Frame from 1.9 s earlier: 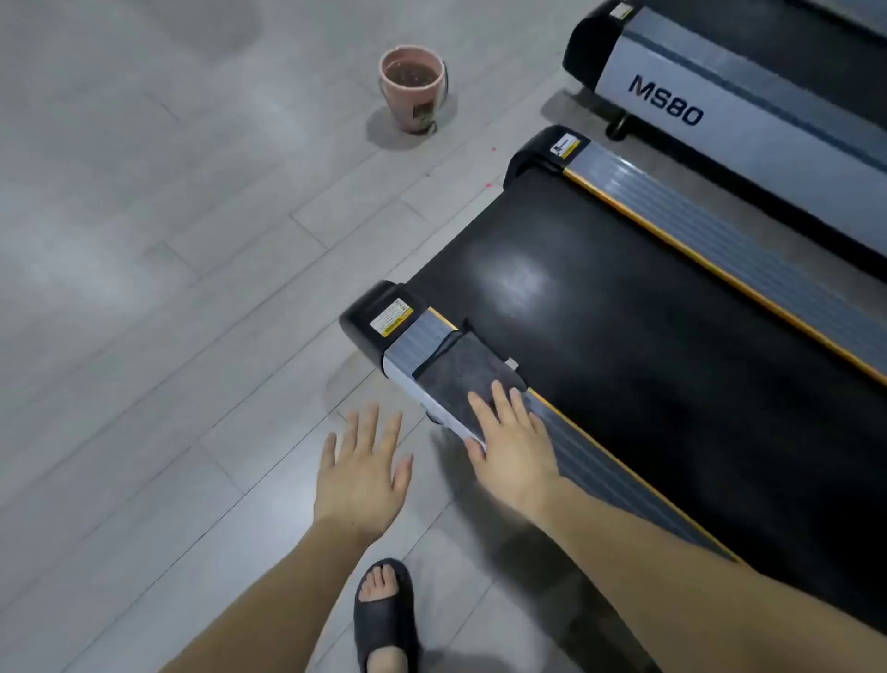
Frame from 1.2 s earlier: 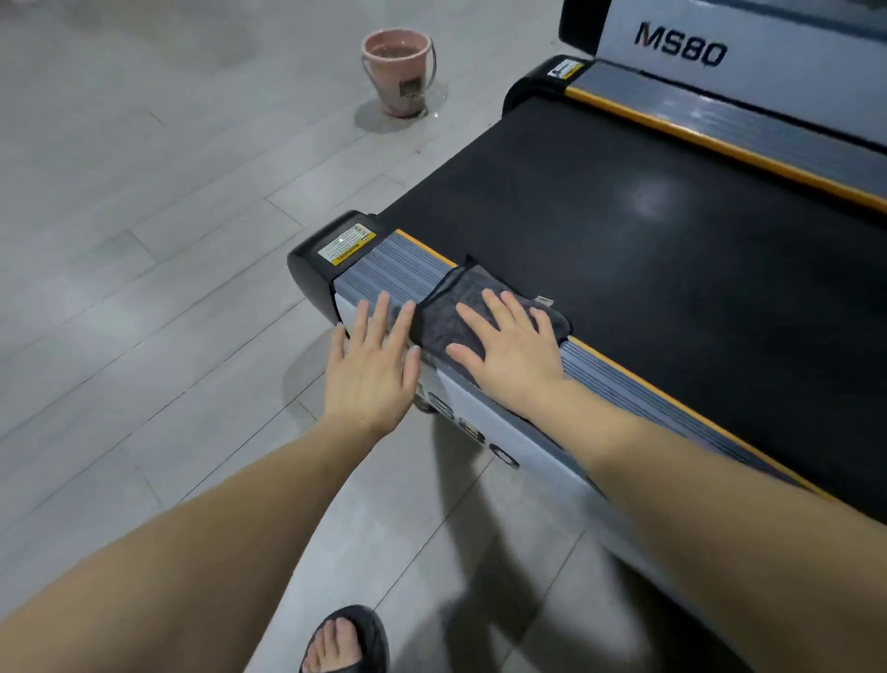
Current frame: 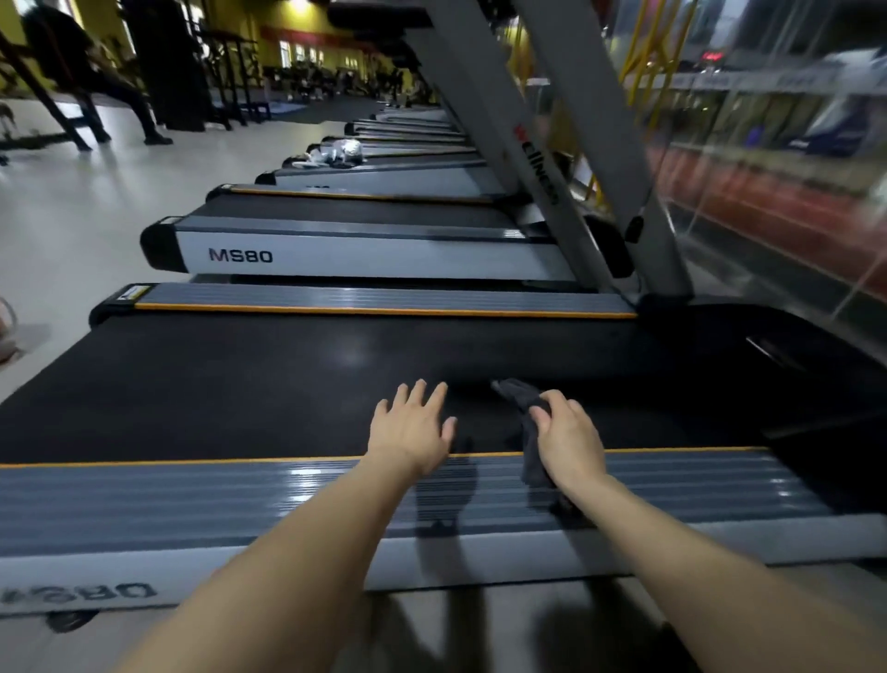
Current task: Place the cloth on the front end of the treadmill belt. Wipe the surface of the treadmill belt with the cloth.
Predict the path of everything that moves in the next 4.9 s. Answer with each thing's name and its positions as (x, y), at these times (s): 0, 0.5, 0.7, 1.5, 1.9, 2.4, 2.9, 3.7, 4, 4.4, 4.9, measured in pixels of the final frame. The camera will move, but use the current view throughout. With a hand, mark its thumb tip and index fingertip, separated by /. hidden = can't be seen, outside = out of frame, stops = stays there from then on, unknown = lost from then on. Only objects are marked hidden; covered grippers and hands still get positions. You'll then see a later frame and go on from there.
dark gray cloth: (531, 420) (613, 394) (585, 360) (647, 392) (622, 387) (607, 343) (603, 346) (604, 330) (628, 330) (591, 323) (584, 325)
left hand: (450, 413)/(441, 378) (553, 386)/(542, 355) (522, 368)/(510, 338) (560, 393)/(548, 356) (550, 394)/(547, 365) (541, 372)/(539, 356) (549, 345)/(549, 336) stops
right hand: (537, 405)/(540, 401) (622, 379)/(623, 377) (592, 347)/(593, 344) (655, 379)/(655, 371) (626, 378)/(628, 371) (610, 339)/(615, 336) (594, 349)/(594, 342) (592, 332)/(589, 321) (622, 331)/(626, 323) (584, 327)/(584, 322) (574, 331)/(572, 326)

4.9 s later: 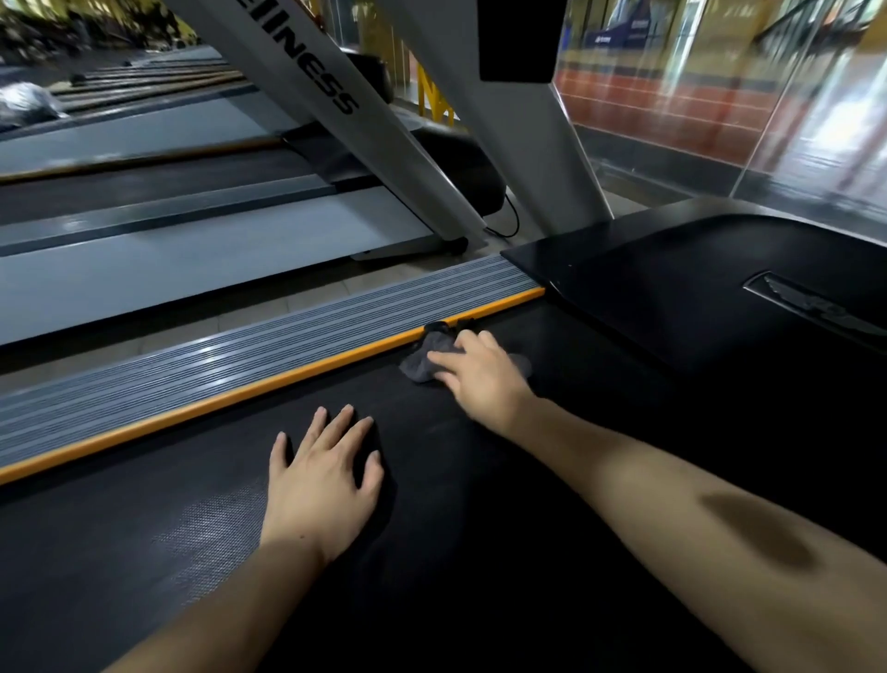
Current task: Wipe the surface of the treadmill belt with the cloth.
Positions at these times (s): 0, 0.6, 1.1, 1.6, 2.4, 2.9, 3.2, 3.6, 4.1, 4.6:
dark gray cloth: (455, 358) (436, 368) (449, 371) (452, 379) (454, 388) (458, 394) (596, 345) (531, 368) (484, 403) (461, 418)
left hand: (372, 451)/(368, 413) (373, 449)/(368, 415) (376, 453)/(372, 421) (379, 451)/(374, 422) (382, 455)/(382, 428) (406, 462)/(386, 424) stops
right hand: (438, 379)/(433, 365) (418, 386)/(414, 373) (429, 389)/(427, 376) (423, 392)/(437, 387) (445, 401)/(450, 379) (458, 413)/(461, 387) (587, 344)/(593, 327) (530, 377)/(526, 359) (488, 419)/(483, 392) (462, 435)/(455, 409)

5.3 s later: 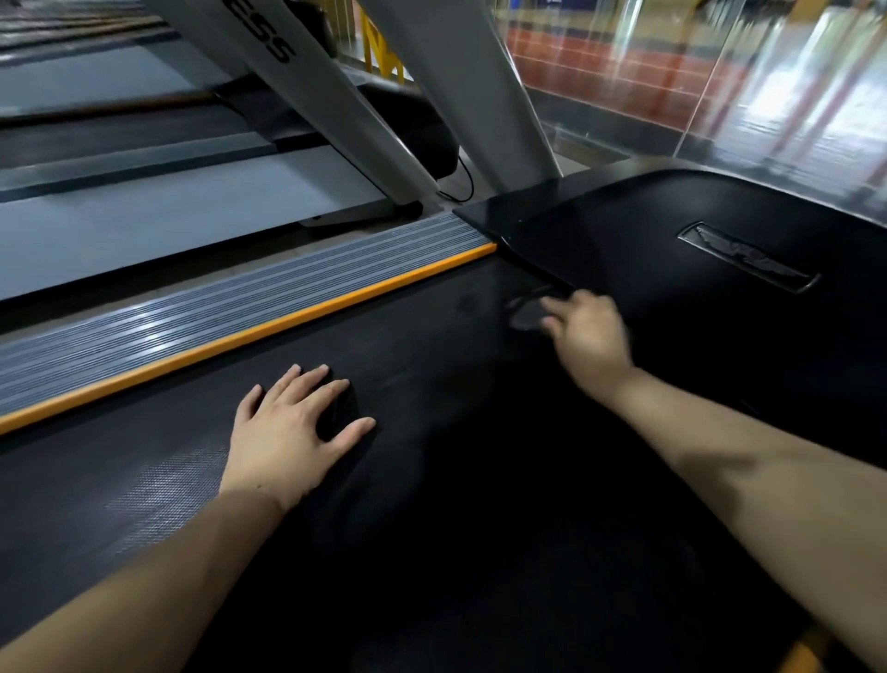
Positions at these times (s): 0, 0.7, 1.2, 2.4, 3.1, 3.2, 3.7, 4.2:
dark gray cloth: (550, 314) (563, 328) (578, 320) (568, 351) (483, 405) (512, 385) (481, 414) (489, 414)
left hand: (369, 415)/(345, 379) (387, 457)/(377, 428) (421, 473)/(401, 440) (434, 474)/(404, 439) stops
right hand: (549, 319)/(548, 301) (561, 336)/(568, 321) (582, 326)/(585, 309) (558, 359)/(561, 347) (484, 428)/(481, 399) (526, 402)/(521, 380) (491, 437)/(482, 406) (501, 442)/(498, 409)

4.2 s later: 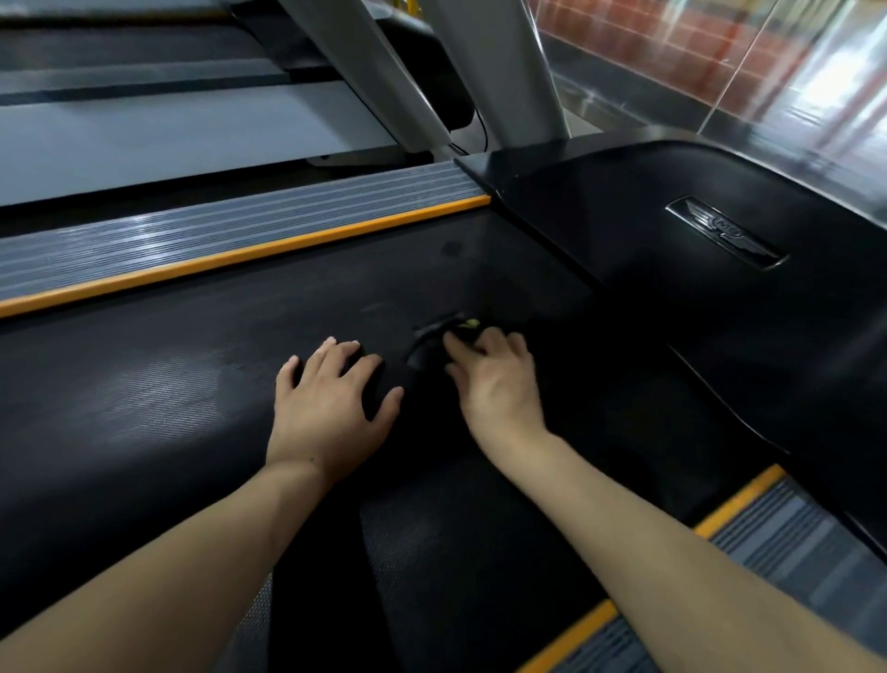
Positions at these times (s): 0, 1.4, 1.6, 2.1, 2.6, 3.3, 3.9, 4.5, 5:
dark gray cloth: (452, 344) (631, 351) (580, 378) (641, 377) (653, 379) (659, 387) (647, 413) (662, 408) (627, 421)
left hand: (394, 387)/(374, 360) (419, 481)/(406, 431) (419, 481)/(405, 431) (424, 484)/(410, 446) stops
right hand: (459, 369)/(461, 341) (621, 355)/(630, 336) (564, 390)/(575, 371) (637, 381)/(645, 364) (642, 381)/(647, 360) (663, 390)/(668, 369) (651, 417)/(646, 396) (665, 402)/(670, 380) (632, 418)/(638, 399)

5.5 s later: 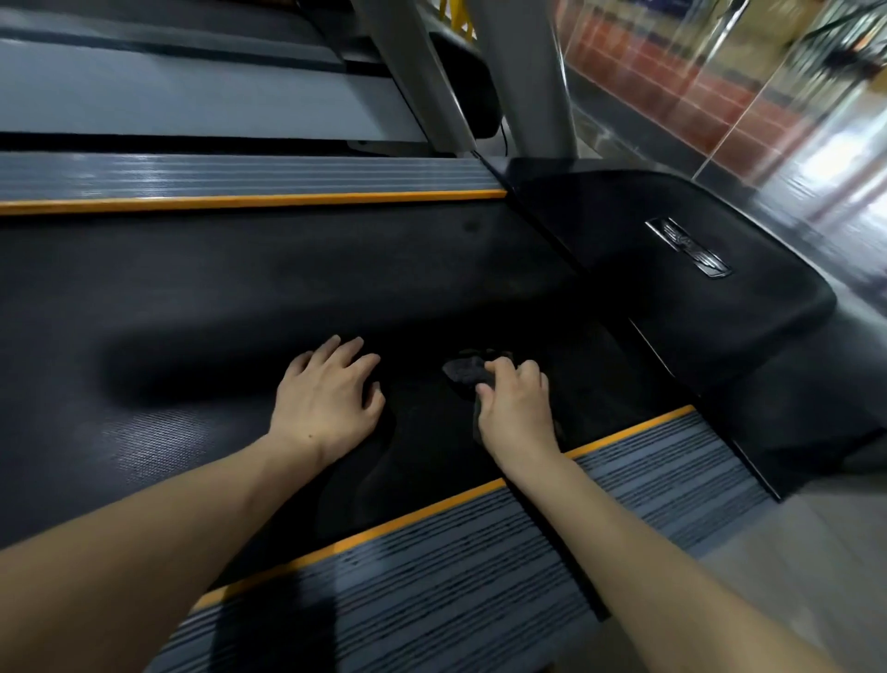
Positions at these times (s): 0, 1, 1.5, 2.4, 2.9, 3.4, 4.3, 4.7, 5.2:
dark gray cloth: (488, 380) (411, 220) (335, 224) (275, 229) (378, 215) (417, 218) (247, 228) (370, 223) (429, 236)
left hand: (375, 383)/(374, 354) (317, 280)/(318, 261) (222, 272)/(224, 255) (188, 278)/(192, 257) (189, 277)/(191, 256) (193, 278)/(191, 258) stops
right hand: (484, 381)/(491, 363) (403, 213)/(410, 209) (327, 228)/(322, 211) (275, 233)/(266, 223) (373, 222)/(370, 207) (413, 219)/(415, 204) (232, 232)/(227, 217) (359, 222)/(362, 214) (424, 239)/(432, 224)

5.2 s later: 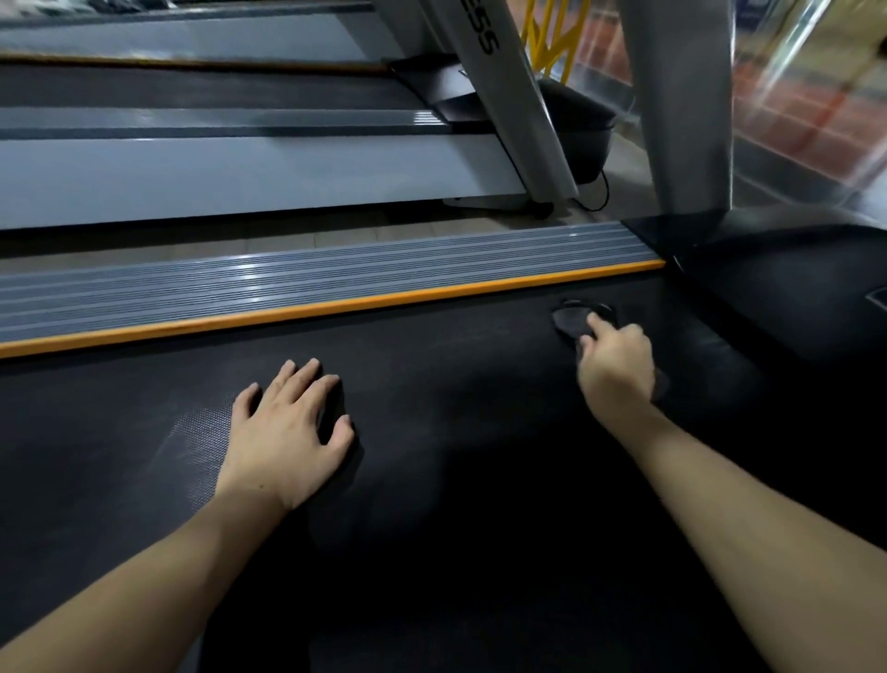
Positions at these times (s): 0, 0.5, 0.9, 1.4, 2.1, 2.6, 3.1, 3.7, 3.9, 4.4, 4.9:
dark gray cloth: (596, 333) (545, 345) (431, 375) (406, 339) (471, 332) (417, 376) (415, 395) (430, 421) (581, 394) (430, 444) (509, 422)
left hand: (343, 417)/(333, 382) (343, 417)/(329, 383) (344, 417)/(329, 384) (343, 415)/(328, 381) (343, 417)/(329, 387) (340, 418)/(327, 384) (337, 425)/(333, 398) (362, 541)/(353, 474) (367, 540)/(351, 473) (372, 546)/(351, 477) (376, 546)/(349, 481)
right hand: (591, 338)/(597, 318) (544, 358)/(546, 334) (420, 393)/(422, 358) (393, 347)/(394, 328) (465, 335)/(462, 314) (414, 391)/(414, 362) (410, 414)/(410, 388) (429, 446)/(429, 418) (577, 408)/(579, 394) (417, 459)/(408, 418) (501, 430)/(496, 408)

